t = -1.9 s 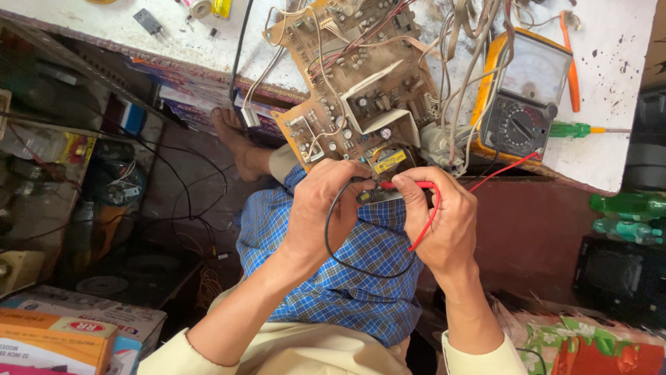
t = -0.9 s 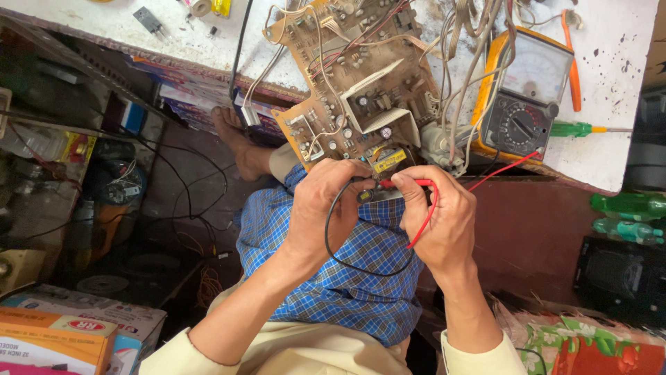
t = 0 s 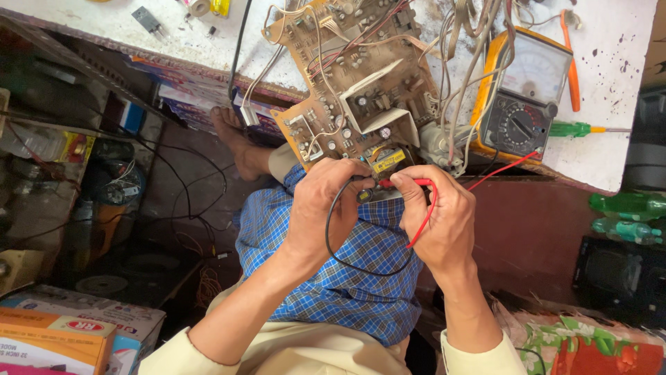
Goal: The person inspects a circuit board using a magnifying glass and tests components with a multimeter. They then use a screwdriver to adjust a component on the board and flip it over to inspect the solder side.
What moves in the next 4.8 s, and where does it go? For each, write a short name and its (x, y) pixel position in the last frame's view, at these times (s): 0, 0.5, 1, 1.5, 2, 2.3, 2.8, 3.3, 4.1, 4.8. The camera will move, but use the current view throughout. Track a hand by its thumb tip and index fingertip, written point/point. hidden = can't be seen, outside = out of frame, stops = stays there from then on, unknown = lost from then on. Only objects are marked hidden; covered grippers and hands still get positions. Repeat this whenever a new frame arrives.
red multimeter probe: (406, 182) (406, 183) (405, 184) (405, 184) (495, 210) (474, 233) hidden hidden hidden hidden
yellow screwdriver: (220, 5) (220, 5) (220, 5) (220, 5) (220, 5) (220, 5) (220, 5) (220, 5) outside (342, 203)
left hand: (355, 179)/(365, 173) (353, 181)/(366, 172) (355, 181)/(366, 173) (356, 182)/(365, 173) (360, 185)/(361, 170) (403, 266)/(416, 255) (419, 269)/(427, 244) (242, 61)/(235, 53) (270, 32)/(250, 39) (320, 201)/(323, 186)
right hand: (397, 174)/(402, 177) (398, 175)/(402, 177) (399, 175)/(401, 178) (400, 176)/(402, 178) (498, 226)/(498, 213) (474, 256)/(466, 232) (468, 235)/(465, 224) (445, 214)/(429, 217) (431, 192)/(415, 189) (347, 216)/(350, 185)

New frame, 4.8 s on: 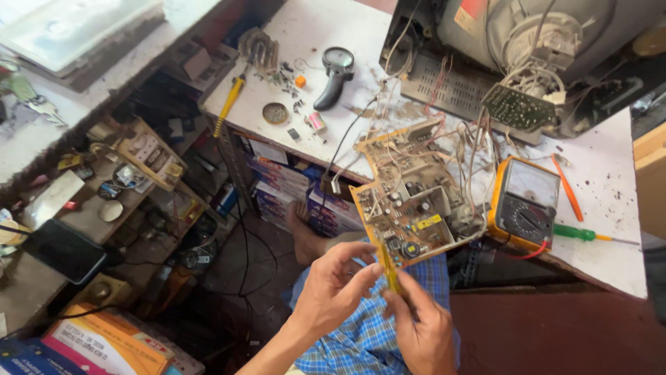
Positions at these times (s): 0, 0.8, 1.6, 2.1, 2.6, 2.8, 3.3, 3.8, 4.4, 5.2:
yellow screwdriver: (391, 273) (438, 338) (479, 287) (475, 270) (480, 267) (478, 267) (481, 269) (479, 267) (474, 265) (473, 264)
left hand: (374, 270)/(377, 260) (381, 318)/(372, 324) (392, 294)/(391, 293) (399, 292)/(397, 290) (403, 290)/(402, 287) (404, 290)/(403, 287) (402, 290)/(402, 286) (400, 290)/(396, 289) stops
right hand: (392, 296)/(396, 269) (433, 347)/(429, 333) (473, 293)/(485, 285) (471, 276)/(491, 269) (477, 274)/(498, 267) (477, 274)/(497, 267) (479, 275)/(499, 268) (473, 271)/(494, 265) (470, 269)/(488, 264) (471, 267)/(488, 264)

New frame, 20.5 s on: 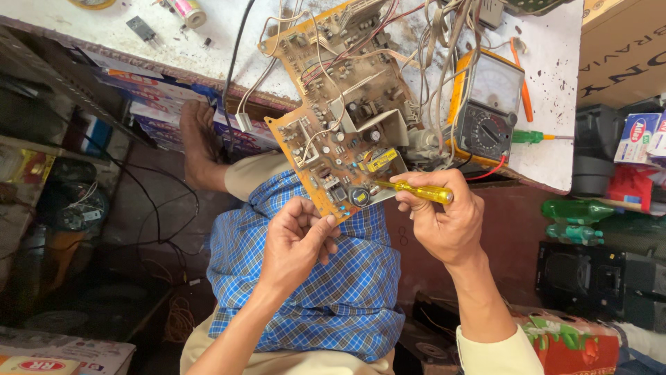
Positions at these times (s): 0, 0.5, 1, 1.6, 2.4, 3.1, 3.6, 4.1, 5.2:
yellow screwdriver: (415, 191) (414, 189) (412, 191) (407, 191) (408, 195) (409, 192) (407, 194) (401, 199) (399, 207)
right hand: (404, 186)/(418, 181) (401, 186)/(417, 181) (401, 187)/(416, 182) (394, 189)/(411, 183) (396, 191)/(412, 186) (395, 189)/(412, 183) (393, 192)/(409, 186) (387, 193)/(405, 189) (381, 202)/(399, 197)

